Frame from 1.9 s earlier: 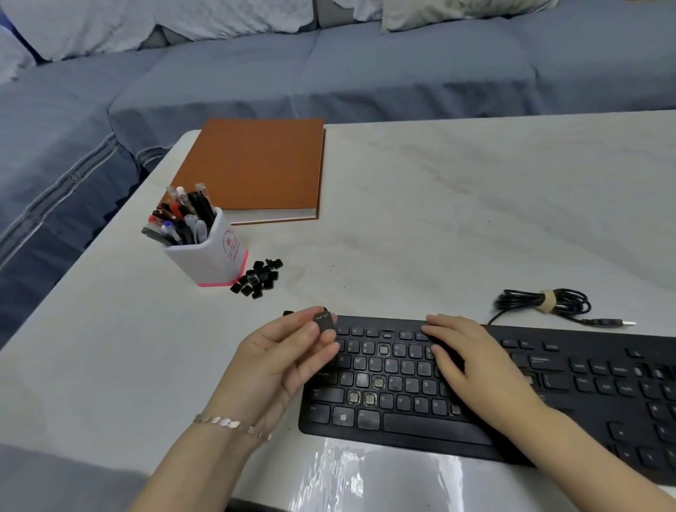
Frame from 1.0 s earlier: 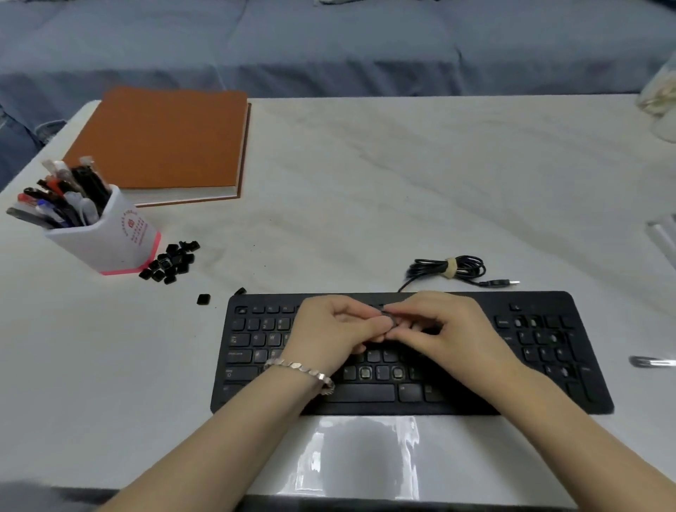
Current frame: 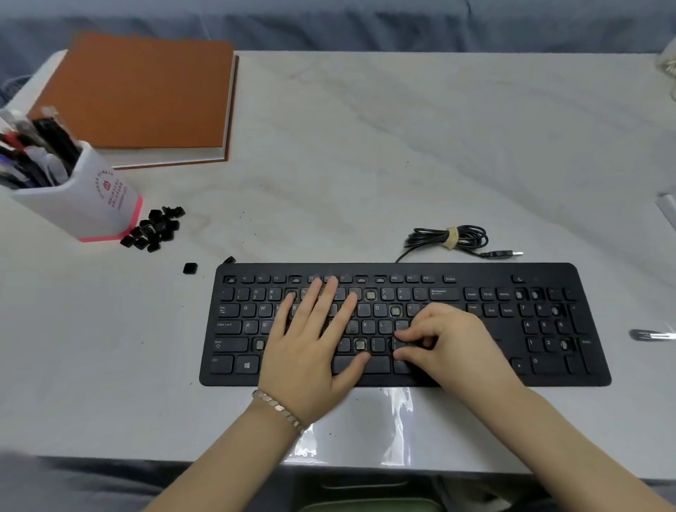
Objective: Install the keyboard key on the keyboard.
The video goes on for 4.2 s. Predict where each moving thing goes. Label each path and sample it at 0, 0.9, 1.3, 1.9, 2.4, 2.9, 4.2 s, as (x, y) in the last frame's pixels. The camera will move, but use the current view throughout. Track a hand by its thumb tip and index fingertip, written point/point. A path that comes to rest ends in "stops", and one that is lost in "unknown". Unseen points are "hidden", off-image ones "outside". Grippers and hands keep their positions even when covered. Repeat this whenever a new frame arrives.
black keycap: (190, 268) (190, 268) (190, 268) (190, 268) (190, 268) (190, 268) (295, 311)
left hand: (364, 349)/(351, 296) (363, 348)/(350, 296) (363, 348)/(350, 295) (364, 349)/(351, 295) (365, 348)/(353, 297) (192, 276)/(198, 247) (299, 316)/(304, 299)
right hand: (387, 350)/(386, 333) (387, 353)/(388, 337) (384, 348)/(382, 336) (382, 344)/(397, 254) (384, 337)/(399, 249) (354, 282)/(360, 252) (361, 304)/(352, 279)

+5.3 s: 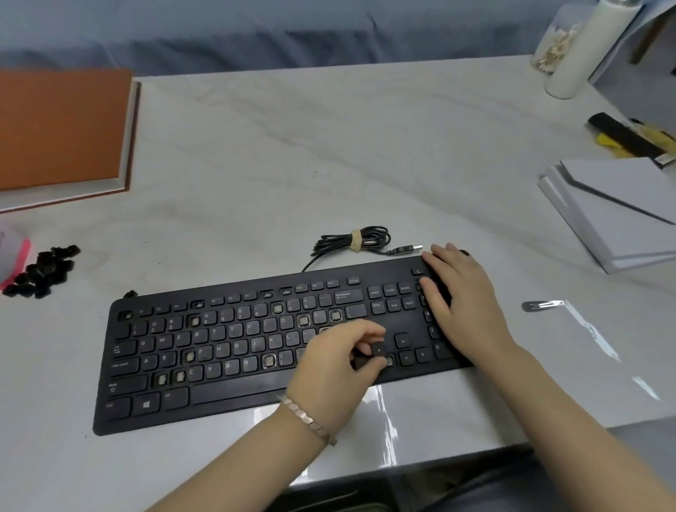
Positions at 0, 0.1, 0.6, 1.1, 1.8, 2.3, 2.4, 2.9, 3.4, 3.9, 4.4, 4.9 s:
black keycap: (377, 347) (383, 354) (392, 360) hidden hidden hidden hidden hidden hidden hidden (353, 367) hidden
small black keycap: (130, 295) (130, 295) (130, 295) (130, 295) (130, 295) (130, 295) (126, 294) (105, 288) (74, 279) (96, 297) (170, 317) (264, 332)
left hand: (385, 354)/(393, 331) (387, 359)/(391, 342) (399, 363)/(399, 346) (389, 357)/(389, 348) (393, 369)/(390, 365) (228, 309)/(238, 300) (153, 296)/(155, 270) (129, 295)/(143, 289) (79, 281)/(80, 269) (101, 307)/(99, 288) (172, 324)/(168, 313) (203, 322)/(210, 303)
right hand: (424, 279)/(424, 256) (425, 279)/(424, 256) (427, 277)/(425, 253) (428, 278)/(425, 252) (428, 281)/(425, 254) (296, 300)/(287, 274) (273, 300)/(268, 269) (272, 303)/(269, 274) (273, 305)/(267, 275) (273, 305)/(267, 275) (186, 333)/(168, 308) (268, 342)/(263, 334)

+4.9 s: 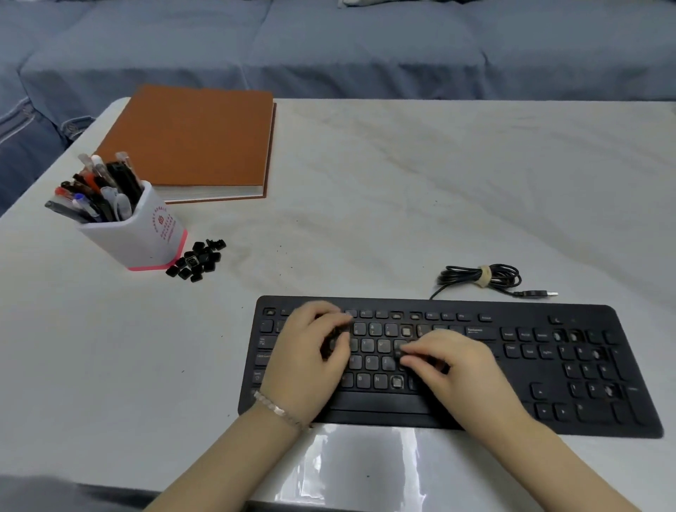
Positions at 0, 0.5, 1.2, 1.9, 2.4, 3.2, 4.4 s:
small black keycap: (402, 354) (421, 314) (416, 315) hidden hidden hidden hidden
left hand: (343, 332)/(352, 316) (358, 337)/(335, 300) (357, 338)/(333, 302) (354, 330)/(343, 290) (212, 273)/(186, 248) (209, 292)/(211, 290) (385, 325)/(390, 322)
right hand: (401, 363)/(398, 355) (419, 312)/(416, 308) (414, 306)/(411, 307) (418, 319)/(417, 307) (362, 306)/(355, 295) (362, 316)/(356, 300) (382, 347)/(388, 334)

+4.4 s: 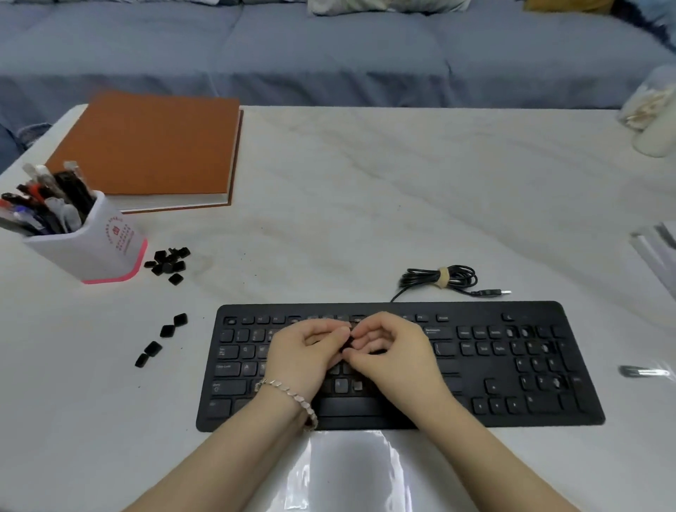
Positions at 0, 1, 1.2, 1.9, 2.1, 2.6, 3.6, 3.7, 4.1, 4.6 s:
black keycap: (352, 340) (590, 378) (583, 377) (581, 386) (573, 382) (563, 383) hidden hidden hidden hidden
black keycap: (345, 331) (425, 366) (426, 368) (425, 371) (425, 370) (424, 370) (353, 331) (358, 333) (394, 350) (397, 351)
left hand: (347, 330)/(351, 327) (429, 379)/(436, 358) (430, 380)/(438, 359) (428, 381)/(436, 361) (428, 382)/(436, 361) (428, 380)/(435, 360) (353, 336)/(368, 318) (355, 338)/(373, 323) (388, 357)/(399, 328) (391, 355)/(397, 346)
right hand: (343, 352)/(347, 338) (572, 383)/(574, 365) (566, 383)/(568, 366) (556, 390)/(570, 378) (551, 390)/(563, 376) (556, 391)/(557, 377) (454, 308)/(451, 294) stops

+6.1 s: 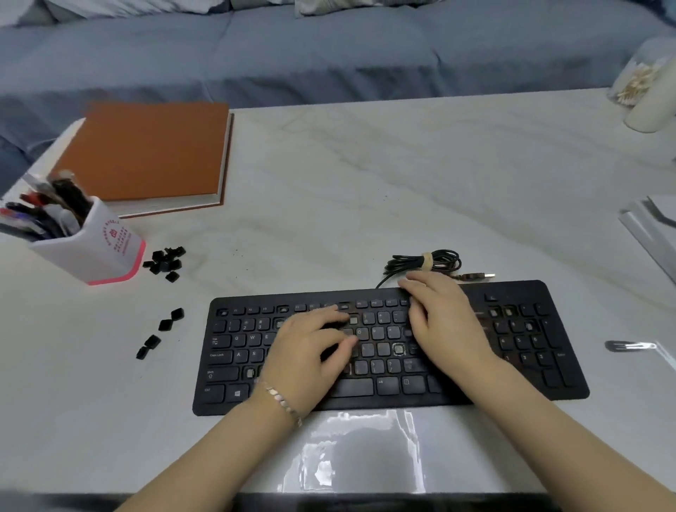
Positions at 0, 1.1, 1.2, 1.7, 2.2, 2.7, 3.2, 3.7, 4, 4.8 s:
small black keycap: (142, 353) (172, 337) (175, 335) (278, 320) (318, 316) (283, 313) (229, 298) (222, 310) stops
black keycap: (152, 342) (144, 353) (171, 323) (273, 303) (250, 318) (189, 324) (160, 339) (151, 347) (155, 342) (142, 339)
left hand: (347, 341)/(348, 346) (144, 337)/(152, 352) (170, 322)/(181, 330) (275, 306)/(278, 299) (255, 318)/(252, 314) (194, 326)/(194, 322) (165, 338)/(177, 323) (156, 349)/(163, 331) (157, 345)/(164, 330) (141, 340)/(157, 325)
right hand: (414, 303)/(399, 283) (310, 318)/(302, 294) (304, 316)/(297, 293) (263, 332)/(267, 318) (314, 326)/(295, 304) (282, 317)/(270, 311) (228, 301)/(218, 296) (216, 308)/(216, 307) (218, 309)/(218, 309) (217, 310)/(213, 301)

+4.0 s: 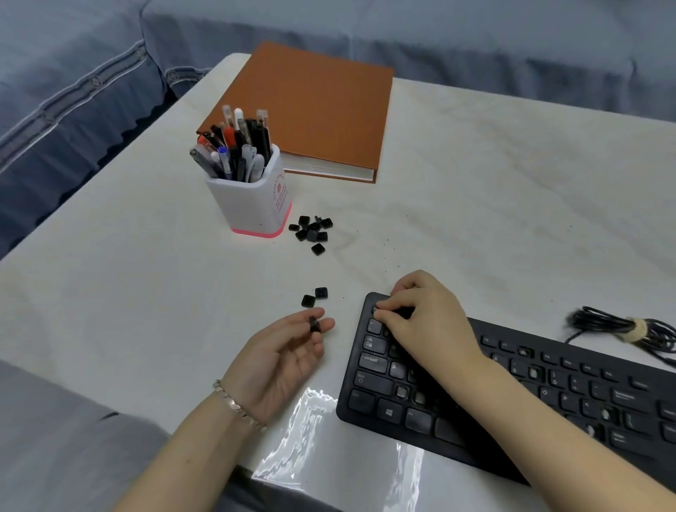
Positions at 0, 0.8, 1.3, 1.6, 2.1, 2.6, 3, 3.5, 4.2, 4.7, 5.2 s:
black keycap: (315, 324) (324, 325) (365, 336) (446, 368) (461, 392) (437, 381) (430, 379) stops
black keycap: (321, 292) (321, 292) (321, 292) (321, 292) (321, 292) (321, 292) (321, 292) (321, 292) (321, 292) (326, 295) (370, 300)
black keycap: (308, 301) (308, 301) (308, 301) (308, 301) (308, 301) (308, 301) (308, 301) (308, 301) (308, 301) (333, 306) (363, 312)
left hand: (312, 325)/(325, 313) (324, 327)/(334, 312) (369, 347)/(371, 326) (440, 377)/(448, 364) (439, 395)/(470, 392) (385, 367)/(364, 313) (393, 366)/(368, 311) (438, 375)/(371, 299) (393, 355)/(370, 304) (332, 306)/(328, 294) (365, 299)/(376, 310)
right hand: (374, 305)/(373, 305) (371, 305)/(376, 297) (496, 319)/(482, 307) (481, 363)/(487, 354) (447, 400)/(460, 385) (428, 375)/(422, 359) (427, 369)/(418, 359) (480, 346)/(471, 325) (494, 331)/(484, 319) stops

